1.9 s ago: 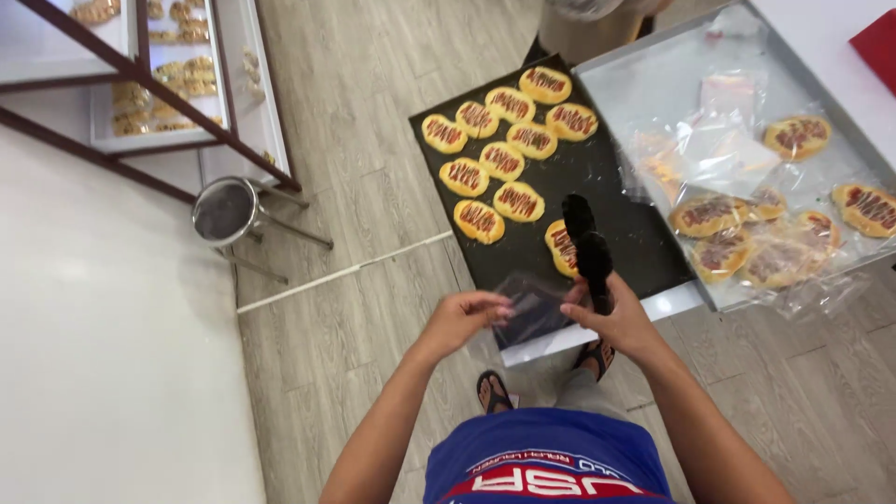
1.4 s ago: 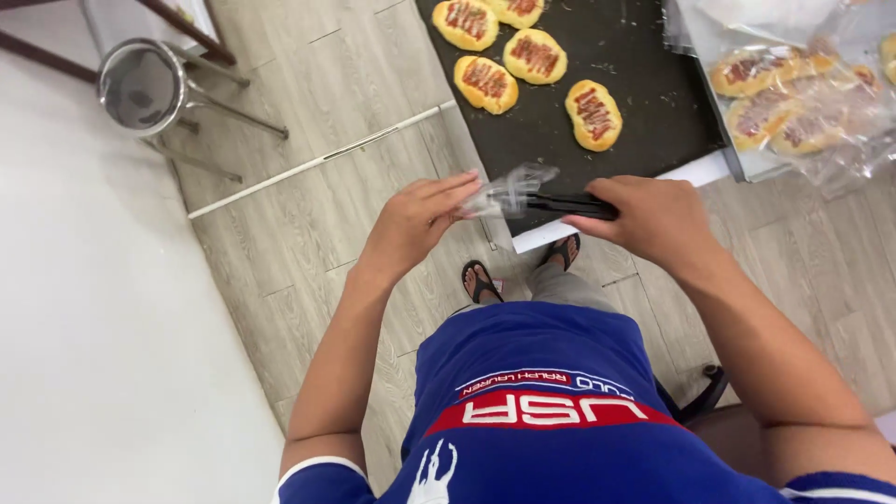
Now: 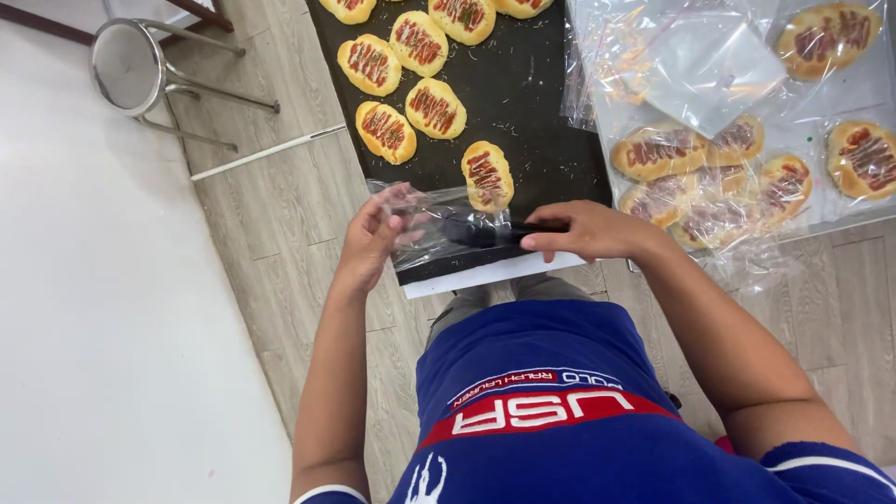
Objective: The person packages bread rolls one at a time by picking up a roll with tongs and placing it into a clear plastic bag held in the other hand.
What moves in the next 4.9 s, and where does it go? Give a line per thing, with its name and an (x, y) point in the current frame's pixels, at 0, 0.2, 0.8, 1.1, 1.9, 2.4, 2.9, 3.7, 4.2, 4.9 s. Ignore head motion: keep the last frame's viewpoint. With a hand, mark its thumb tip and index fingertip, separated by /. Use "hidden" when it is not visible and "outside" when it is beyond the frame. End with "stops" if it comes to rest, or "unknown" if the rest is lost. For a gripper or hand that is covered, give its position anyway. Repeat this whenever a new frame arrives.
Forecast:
black tongs: (497, 230) (556, 200) (523, 220) (487, 210) (419, 286) (469, 254) (456, 221) (402, 234) (488, 274) (597, 270)
oval bread roll with red topping: (486, 176) (486, 176) (461, 165) (442, 164) (379, 267) (432, 228) (424, 189) (370, 143) (525, 110) (787, 134)
clear plastic bag: (441, 227) (394, 215) (321, 228) (296, 208) (362, 217) (425, 238) (429, 196) (385, 155) (535, 116) (785, 142)
left hand: (396, 220)/(403, 186) (340, 219)/(364, 188) (248, 211)/(296, 182) (237, 194)/(287, 174) (337, 171)/(375, 168) (387, 221)/(426, 183) (383, 207)/(390, 153) (366, 162)/(370, 153) (519, 125)/(521, 126) (579, 99)/(565, 65)
right hand: (524, 246)/(525, 240) (572, 216)/(581, 218) (524, 208)/(530, 226) (487, 204)/(494, 220) (432, 303)/(433, 277) (494, 278)/(484, 251) (474, 247)/(476, 228) (401, 250)/(436, 244) (509, 292)/(502, 289) (626, 282)/(608, 291)

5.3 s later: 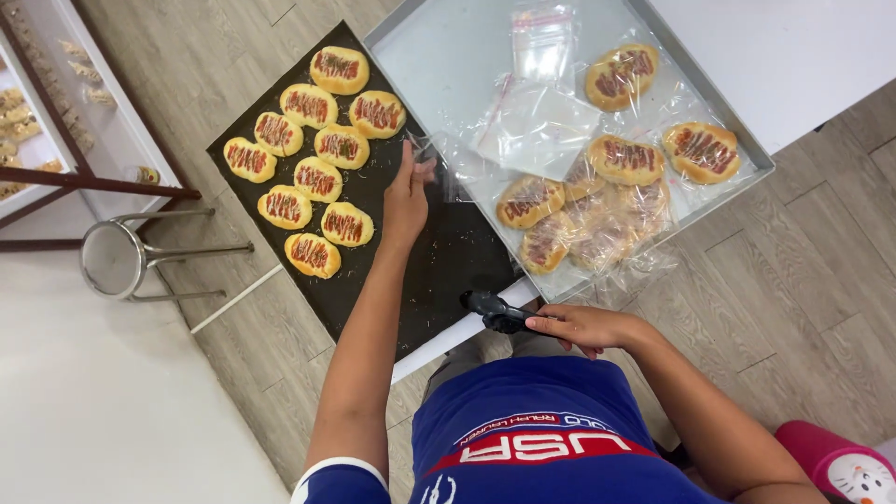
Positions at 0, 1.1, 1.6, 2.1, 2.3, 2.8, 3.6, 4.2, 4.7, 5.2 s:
black tongs: (507, 315) (330, 380) (342, 421) (341, 400) (347, 378) (367, 337) (386, 309) (345, 315) (308, 343) (385, 287)
clear plastic bag: (442, 165) (321, 440) (263, 438) (313, 415) (306, 382) (344, 332) (363, 308) (317, 322) (281, 340) (211, 332)
left hand: (417, 167)/(404, 139) (292, 438)/(304, 422) (261, 444)/(252, 428) (345, 448)/(333, 430) (292, 431)/(262, 401) (285, 370)/(257, 311) (319, 324)/(308, 300) (267, 342)/(276, 313) (231, 347)/(260, 312) (143, 344)/(206, 307)
right hand: (530, 318)/(534, 323) (345, 428)/(339, 391) (356, 444)/(354, 407) (340, 424)/(361, 377) (348, 406)/(370, 362) (386, 348)/(383, 327) (398, 318)/(402, 306) (364, 325)/(369, 315) (317, 358)/(333, 339) (384, 289)/(392, 304)

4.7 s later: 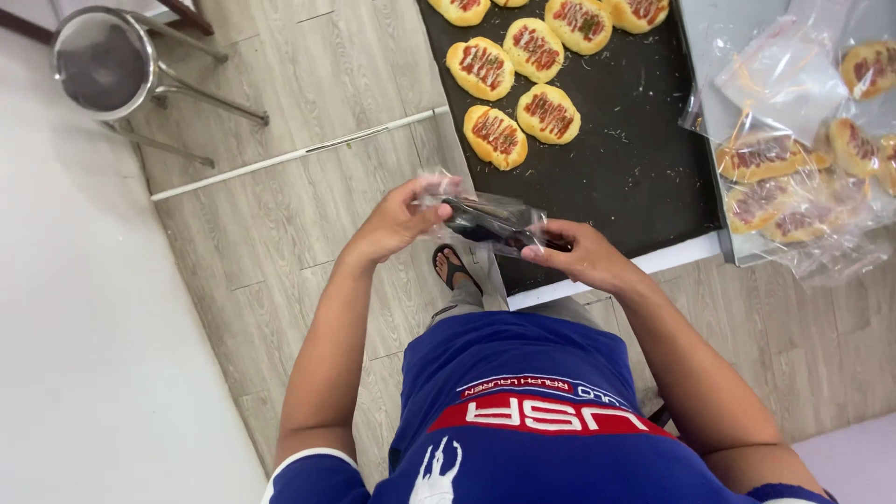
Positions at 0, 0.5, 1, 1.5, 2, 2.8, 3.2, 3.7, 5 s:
black tongs: (501, 231) (566, 198) (552, 154) (603, 167) (641, 179) (633, 118) (603, 157) (516, 258) (482, 257)
oval bread roll with red topping: (547, 113) (547, 113) (548, 110) (573, 144) (609, 112) (620, 81) (577, 121) (482, 248) (431, 266)
clear plastic bag: (483, 217) (390, 183) (394, 195) (414, 195) (462, 214) (518, 250) (480, 247) (490, 244) (464, 260)
left hand: (454, 204)/(456, 178) (327, 167)/(369, 152) (336, 178)/(378, 165) (356, 176)/(398, 158) (411, 210)/(436, 178) (460, 257)/(480, 220) (423, 249)/(445, 224) (473, 199)/(474, 185) (379, 253)/(423, 210)
right hand: (527, 249)/(524, 235) (576, 200)/(555, 220) (552, 156)/(542, 170) (616, 176)/(621, 177) (660, 170)/(631, 195) (641, 114)/(622, 142) (612, 160)/(607, 173) (547, 284)/(537, 261) (520, 269)/(521, 266)

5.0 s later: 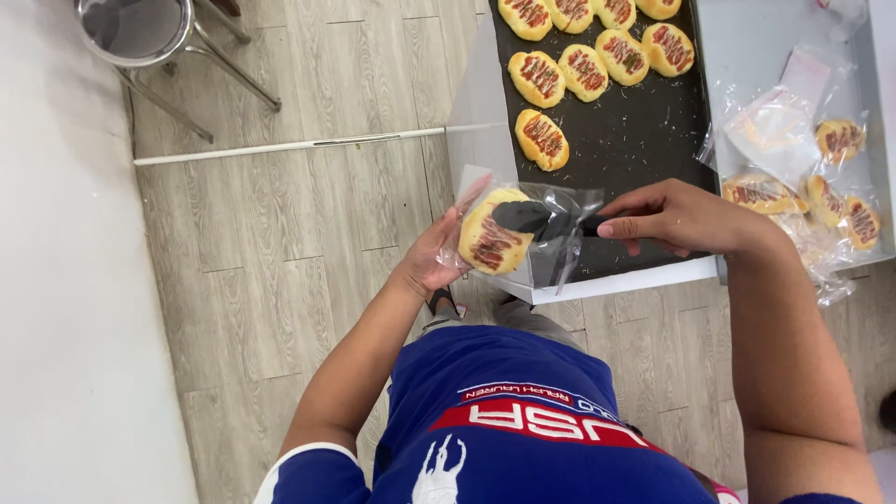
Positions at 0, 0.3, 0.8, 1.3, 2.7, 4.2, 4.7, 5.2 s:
black tongs: (557, 221) (554, 227) (711, 168) (605, 162) (846, 205) (589, 251) (555, 250) (540, 267)
oval bread roll with red topping: (496, 231) (486, 243) (455, 223) (516, 251) (832, 175) stops
clear plastic bag: (521, 234) (512, 243) (479, 225) (543, 249) (831, 179) stops
clear plastic bag: hidden hidden hidden hidden (719, 118) (555, 247) (534, 256) (542, 267)
left hand: (454, 207)/(490, 180) (467, 221)/(502, 192) (416, 205)/(450, 169) (503, 220)/(522, 204) (705, 127)/(701, 113) (573, 268)/(587, 257) (519, 246)/(484, 192) (515, 263)/(508, 215)
right hand: (601, 231)/(590, 235) (586, 230)/(596, 256) (729, 227)/(678, 209) (590, 225)/(608, 199) (821, 228)/(835, 217) (583, 265)/(594, 250) (566, 278)/(564, 266) (559, 293)/(551, 280)

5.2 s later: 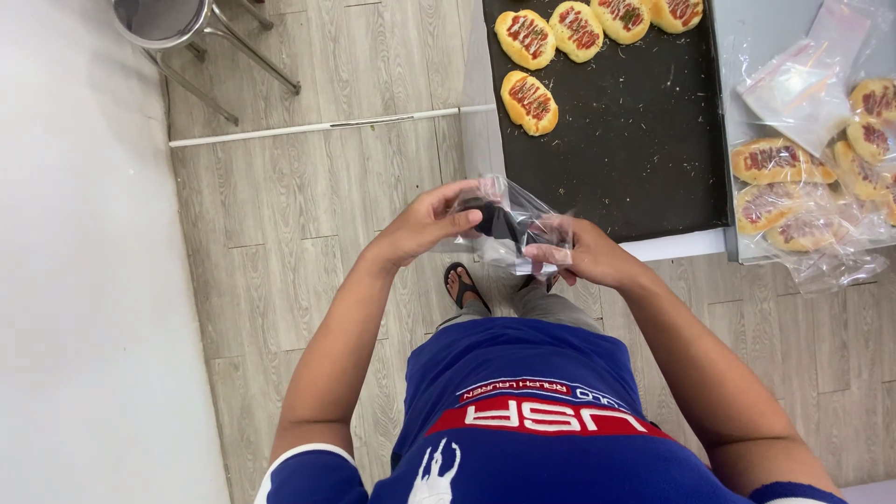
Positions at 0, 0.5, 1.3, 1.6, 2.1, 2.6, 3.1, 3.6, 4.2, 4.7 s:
black tongs: (511, 227) (575, 221) (586, 93) (580, 83) (588, 99) (571, 145) (564, 173) (567, 213) (613, 221) (650, 245)
oval bread roll with red topping: (529, 102) (529, 102) (529, 102) (529, 102) (529, 102) (530, 139) (534, 146) (534, 185) (589, 187) (617, 219)
clear plastic bag: (511, 227) (475, 185) (493, 226) (497, 240) (498, 239) (494, 182) (463, 129) (539, 95) (592, 118) (625, 167)
left hand: (478, 219)/(480, 175) (439, 183)/(440, 156) (451, 243)/(445, 216) (456, 261)/(450, 234) (456, 259)/(448, 233) (444, 187)/(443, 168) (415, 105)/(423, 92) (527, 44)/(540, 58) (595, 44)/(599, 66) (634, 102)/(619, 109)
right hand: (528, 253)/(524, 242) (586, 227)/(573, 223) (600, 88)/(598, 107) (591, 81)/(592, 99) (603, 106)/(596, 117) (586, 149)/(581, 166) (581, 180)/(576, 175) (587, 230)/(579, 215) (628, 246)/(624, 226) (666, 260)/(648, 261)

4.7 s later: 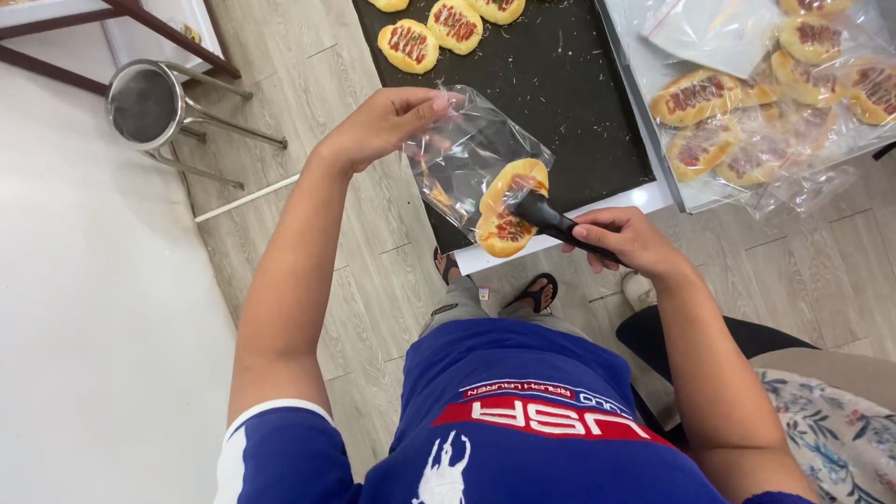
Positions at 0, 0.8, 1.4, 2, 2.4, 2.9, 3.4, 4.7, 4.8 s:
black tongs: (557, 224) (504, 193) (420, 178) (412, 179) (363, 170) (398, 163) (508, 153) (644, 148) (554, 183)
oval bread roll with red topping: (511, 207) (455, 150) (372, 148) (379, 163) (345, 176) (368, 158) (421, 175) outside outside
clear plastic bag: (476, 161) (473, 164) (414, 163) (432, 188) (405, 191) (403, 170) (443, 172) (770, 9) (770, 9)
left hand: (445, 103)/(459, 107) (432, 118)/(447, 125) (359, 101)/(390, 105) (395, 156)/(420, 167) (356, 154)/(399, 170) (353, 132)/(393, 149) (404, 152)/(440, 161) (472, 56)/(491, 69) (529, 53)/(546, 60)
right hand: (574, 235)/(563, 239) (512, 206)/(507, 201) (431, 184)/(434, 180) (419, 184)/(425, 191) (363, 158)/(388, 186) (408, 158)/(447, 185) (452, 179)/(487, 165) (591, 144)/(612, 161) (527, 174)/(554, 194)

